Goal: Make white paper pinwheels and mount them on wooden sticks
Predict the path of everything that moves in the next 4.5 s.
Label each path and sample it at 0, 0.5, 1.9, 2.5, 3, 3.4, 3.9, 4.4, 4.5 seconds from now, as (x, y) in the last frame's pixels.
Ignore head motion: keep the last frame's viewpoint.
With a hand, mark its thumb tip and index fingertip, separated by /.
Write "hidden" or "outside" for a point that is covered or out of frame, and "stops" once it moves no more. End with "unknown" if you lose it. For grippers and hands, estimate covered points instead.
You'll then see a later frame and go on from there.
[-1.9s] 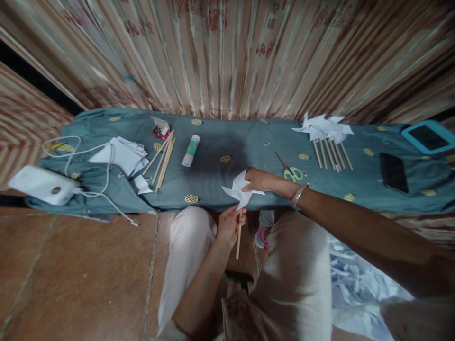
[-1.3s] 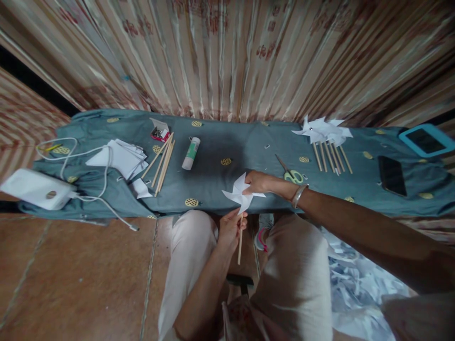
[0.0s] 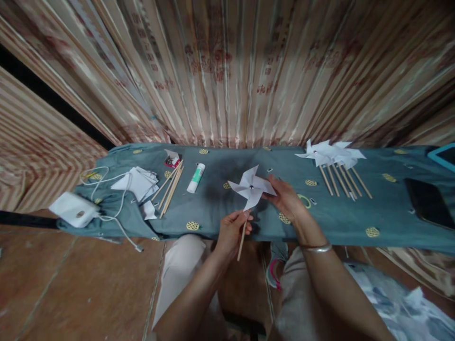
white paper pinwheel on a wooden stick: (251, 191) (259, 169) (264, 166) (263, 163) (262, 163) (270, 168) (266, 164) stops
left hand: (252, 211)/(251, 212) (261, 185)/(259, 188) (259, 189)/(257, 190) (260, 188)/(258, 188) (259, 188)/(257, 188) (262, 192)/(260, 192) (259, 189)/(257, 188) stops
right hand: (268, 176)/(262, 185) (259, 181)/(256, 184) (284, 169)/(283, 171) (268, 177)/(268, 182) (278, 173)/(276, 186) (294, 166)/(292, 172) (278, 171)/(278, 179) (264, 176)/(266, 185) (263, 176)/(264, 185)

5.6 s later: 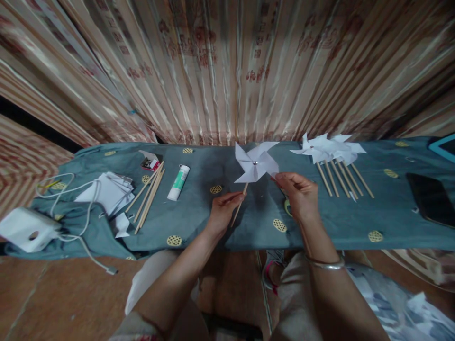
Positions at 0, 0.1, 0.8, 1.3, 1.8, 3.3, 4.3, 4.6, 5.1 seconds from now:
right hand: (275, 177)/(276, 178) (273, 178)/(273, 180) (250, 188)/(254, 194) (271, 178)/(268, 192) (274, 173)/(274, 174) (276, 175)/(274, 190) (269, 179)/(266, 185) (263, 182)/(260, 189) (264, 182)/(265, 187)

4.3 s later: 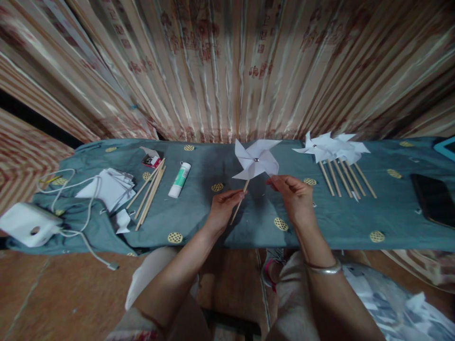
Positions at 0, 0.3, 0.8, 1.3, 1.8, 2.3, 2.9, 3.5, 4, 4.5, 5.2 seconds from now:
right hand: (272, 177)/(269, 184) (265, 180)/(262, 187) (267, 180)/(267, 185) (254, 183)/(256, 193) (257, 182)/(256, 197) (285, 168)/(284, 174) (277, 174)/(277, 179) (261, 182)/(266, 192) (253, 184)/(257, 193) (252, 185)/(254, 195) (255, 187)/(255, 195)

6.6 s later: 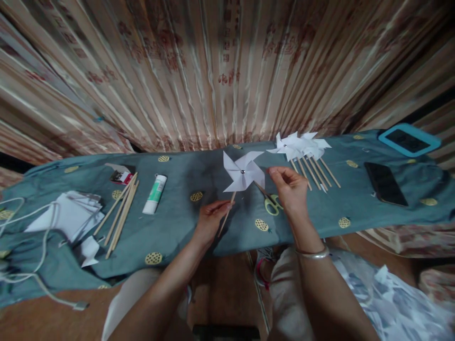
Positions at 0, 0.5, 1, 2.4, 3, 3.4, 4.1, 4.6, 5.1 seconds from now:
white paper pinwheel on a wooden stick: (242, 176) (238, 176) (236, 175) (221, 169) (233, 167) (282, 145) (278, 151) (272, 155) (272, 155)
left hand: (235, 203)/(233, 202) (233, 204)/(231, 203) (231, 203)/(231, 202) (225, 199)/(224, 195) (229, 205)/(229, 199) (227, 207)/(228, 204) (228, 209)/(229, 206) outside unknown
right hand: (270, 170)/(268, 173) (260, 174)/(260, 180) (255, 176)/(257, 185) (224, 212)/(225, 218) (235, 216)/(236, 222) (289, 183)/(291, 188) (285, 178)/(293, 182) (219, 204)/(220, 208) (207, 211)/(207, 215)

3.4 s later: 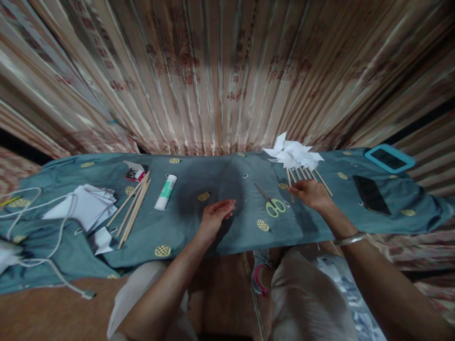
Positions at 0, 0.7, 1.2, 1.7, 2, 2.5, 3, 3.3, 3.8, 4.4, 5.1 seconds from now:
white paper pinwheel on a wooden stick: (284, 154) (280, 160) (276, 161) stops
white square paper sheet: (85, 207) (85, 207) (85, 207) (85, 207) (85, 207) (85, 207) (84, 204) (84, 204) (72, 205) (227, 219) (227, 218)
left hand: (236, 204)/(235, 203) (237, 205)/(237, 204) outside/(280, 337) unknown
right hand: (289, 189)/(291, 194) (285, 184)/(292, 189) (227, 203)/(226, 207) (214, 209)/(214, 214) (215, 211)/(214, 214) (214, 211)/(214, 214) (214, 211)/(214, 214) (214, 212)/(214, 214) (215, 212)/(214, 214) (251, 200)/(249, 202) (234, 231)/(231, 235)

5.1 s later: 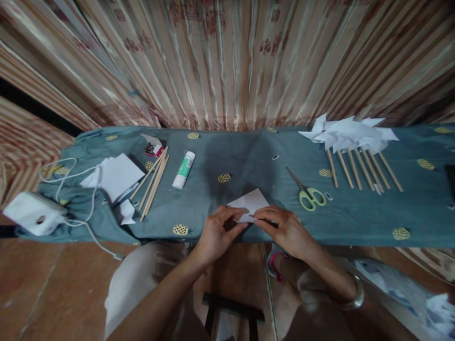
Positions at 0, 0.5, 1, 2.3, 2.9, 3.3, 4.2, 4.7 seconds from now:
white square paper sheet: (250, 205) (253, 205) (253, 201) (252, 201) (252, 201) (252, 201) (258, 203) (259, 205)
left hand: (244, 223)/(246, 216) (245, 217)/(248, 209) (246, 227)/(254, 213) (255, 241)/(257, 217) (257, 242)/(257, 216) (256, 241)/(257, 217) (245, 237)/(251, 215) (237, 234)/(240, 215)
right hand: (257, 220)/(252, 224) (259, 207)/(256, 210) (261, 200)/(260, 203) (260, 196)/(261, 202) (260, 195)/(262, 201) (261, 195)/(263, 201) (272, 210)/(280, 189) (275, 205)/(275, 190)

